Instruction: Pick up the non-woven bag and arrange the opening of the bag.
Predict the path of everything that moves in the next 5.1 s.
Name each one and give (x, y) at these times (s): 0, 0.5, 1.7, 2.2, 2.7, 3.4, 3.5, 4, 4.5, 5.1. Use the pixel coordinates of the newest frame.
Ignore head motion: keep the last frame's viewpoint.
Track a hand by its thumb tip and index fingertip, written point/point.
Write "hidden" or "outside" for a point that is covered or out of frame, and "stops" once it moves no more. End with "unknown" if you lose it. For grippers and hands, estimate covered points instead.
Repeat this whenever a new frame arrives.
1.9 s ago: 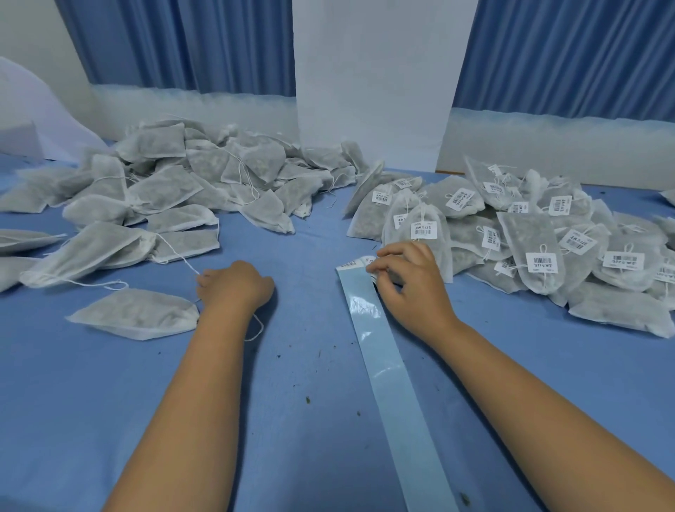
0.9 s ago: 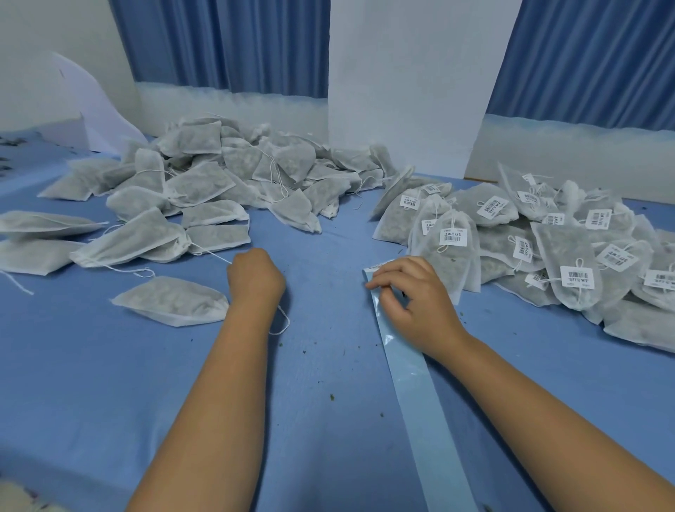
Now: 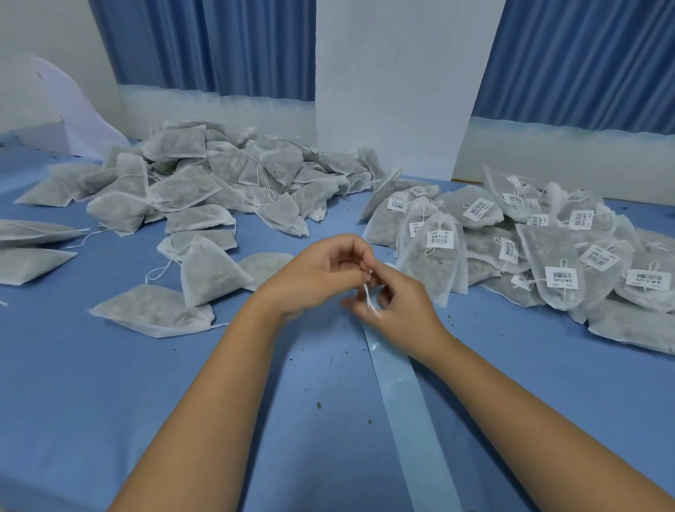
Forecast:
white non-woven drawstring bag: (266, 269) (269, 273) (327, 294) (331, 298) (340, 300) stops
left hand: (360, 277)/(370, 269) (375, 289)/(390, 280) (360, 262)/(369, 274) (358, 257)/(375, 267) (371, 269)/(376, 284) (370, 269)/(369, 285) (368, 271)/(366, 285) (363, 281)/(353, 291) (363, 274)/(359, 288) (362, 265)/(368, 280)
right hand: (344, 297)/(349, 266) (369, 289)/(355, 294) (378, 268)/(374, 263) (390, 261)/(379, 251) (380, 271)/(379, 260) (364, 279)/(378, 266) (364, 281)/(369, 259) (363, 290)/(358, 290) (368, 287)/(364, 287) (375, 277)/(369, 276)

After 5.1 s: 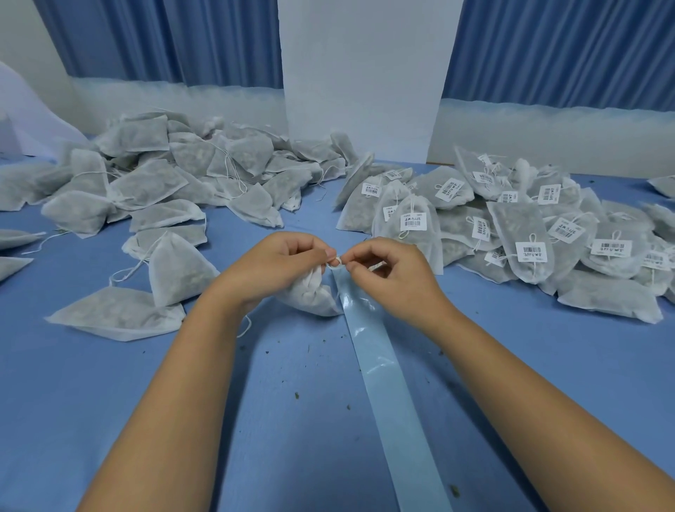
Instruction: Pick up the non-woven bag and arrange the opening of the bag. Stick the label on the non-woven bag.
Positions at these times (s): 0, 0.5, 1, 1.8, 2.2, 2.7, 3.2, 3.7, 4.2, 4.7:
white non-woven drawstring bag: (310, 292) (312, 297) (314, 297) (325, 307) (323, 283) (309, 262) (326, 255) (304, 272) (306, 270) (311, 274)
left hand: (334, 252)/(340, 266) (352, 282)/(342, 269) (350, 262)/(351, 275) (354, 267)/(339, 279) (345, 273)/(346, 260) (313, 211)/(303, 235) (336, 228)/(328, 239) (311, 255)/(315, 255) (315, 251)/(326, 248) (320, 257)/(334, 257)
right hand: (349, 264)/(341, 262) (342, 258)/(342, 259) (373, 237)/(370, 240) (390, 247)/(385, 250) (405, 226)/(399, 230) (351, 241)/(346, 243) (342, 262)/(339, 261) (356, 269)/(378, 265) (363, 275)/(359, 279) (371, 253)/(371, 247)

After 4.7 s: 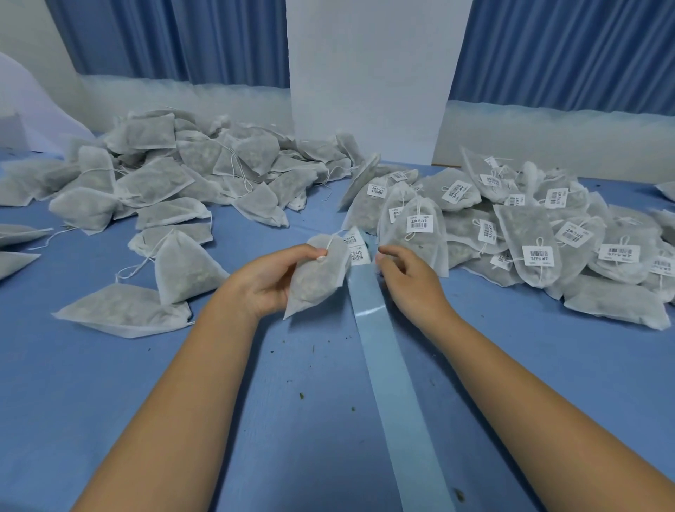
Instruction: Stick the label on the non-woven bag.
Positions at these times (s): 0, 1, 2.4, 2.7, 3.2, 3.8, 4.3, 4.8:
white non-woven drawstring bag: (316, 274) (316, 270) (318, 260) (323, 267) (325, 267) (320, 259) (309, 256) (324, 272)
white barcode sticker: hidden (361, 265) (352, 264) (355, 267) (358, 266) (361, 265) (354, 263) (385, 251)
left hand: (326, 257)/(340, 257) (330, 253)/(335, 252) (334, 249)/(346, 244) (342, 260)/(338, 249) (337, 251)/(343, 251) (337, 251)/(338, 249) (316, 247)/(334, 239) (337, 257)/(353, 245)
right hand: (377, 254)/(376, 248) (355, 273)/(360, 256) (371, 263)/(364, 255) (370, 266)/(365, 261) (378, 261)/(373, 258) (362, 267)/(365, 251) (367, 264)/(367, 264) (396, 249)/(395, 246)

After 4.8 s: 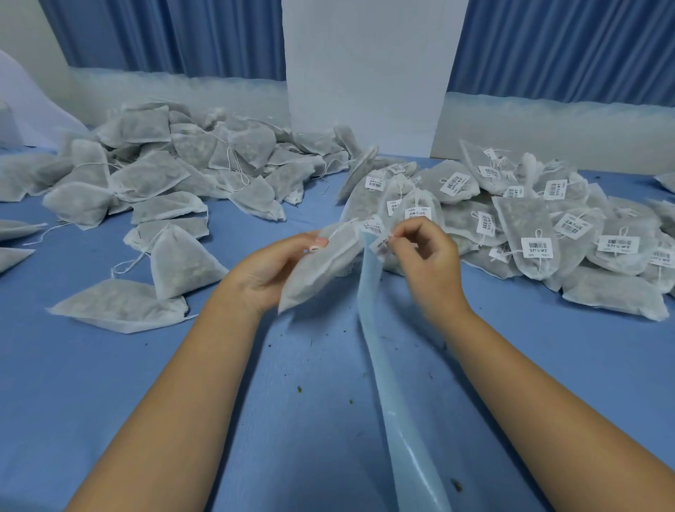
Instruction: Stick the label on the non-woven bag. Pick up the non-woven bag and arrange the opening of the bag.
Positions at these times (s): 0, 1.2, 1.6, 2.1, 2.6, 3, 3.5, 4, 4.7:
white non-woven drawstring bag: (321, 265) (348, 287) (339, 279) (344, 285) (344, 273) (356, 265) (404, 239) (403, 228) (405, 218)
barcode label roll with blue backing strip: (372, 333) (363, 345) stops
white barcode sticker: (382, 244) hidden (377, 226) (356, 265) (353, 257) (358, 247) (404, 230) (403, 220) (404, 217)
left hand: (334, 250)/(349, 237) (361, 286)/(364, 264) (344, 277)/(344, 271) (346, 284)/(354, 271) (347, 242)/(351, 255) (350, 233)/(361, 242) (300, 240)/(308, 240) (250, 277)/(245, 257) (221, 259)/(201, 234)
right hand: (393, 241)/(392, 238) (365, 242)/(387, 199) (379, 225)/(381, 224) (357, 261)/(357, 259) (353, 255)/(368, 227) (366, 242)/(351, 243) (409, 251)/(392, 238) (385, 266)/(386, 233) (378, 266)/(369, 251)

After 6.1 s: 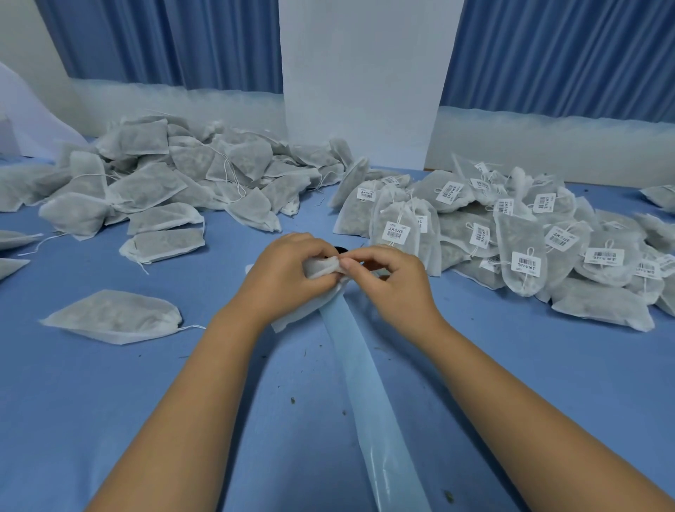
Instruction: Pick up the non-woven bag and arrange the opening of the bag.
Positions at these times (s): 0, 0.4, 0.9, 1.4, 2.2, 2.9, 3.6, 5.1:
white non-woven drawstring bag: (306, 292) (302, 295) (296, 298) (299, 286) (295, 314) (296, 310) (296, 312) (292, 319)
left hand: (339, 274)/(339, 262) (328, 275)/(335, 241) (323, 270)/(337, 259) (344, 267)/(348, 271) (346, 277)/(349, 295) (341, 260)/(350, 277) (336, 265)/(343, 277) (341, 267)/(348, 274)
right hand: (344, 260)/(339, 258) (367, 265)/(352, 236) (345, 281)/(347, 281) (368, 250)/(357, 262) (359, 255)/(352, 254) (346, 271)/(340, 275) (346, 272)/(353, 266) (356, 274)/(348, 273)

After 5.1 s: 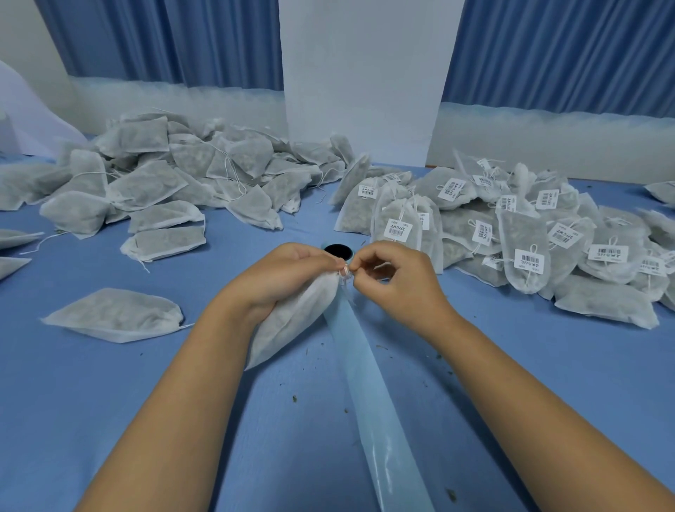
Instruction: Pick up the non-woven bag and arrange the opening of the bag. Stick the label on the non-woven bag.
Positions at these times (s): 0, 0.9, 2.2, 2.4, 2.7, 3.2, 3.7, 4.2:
white non-woven drawstring bag: (293, 318) (289, 322) (298, 316) (296, 314) (317, 274) (327, 264) (284, 269) (290, 273)
left hand: (342, 265)/(349, 272) (351, 290)/(347, 278) (322, 254)/(331, 269) (323, 257)/(317, 266) (306, 216)/(304, 215) (341, 236)/(332, 252) (288, 249)/(285, 253) (309, 256)/(332, 259)
right hand: (357, 272)/(349, 271) (351, 263)/(345, 264) (392, 227)/(385, 230) (377, 229)/(375, 230) (331, 260)/(331, 258) (337, 262)/(333, 260) (346, 288)/(359, 275) (351, 297)/(344, 273)

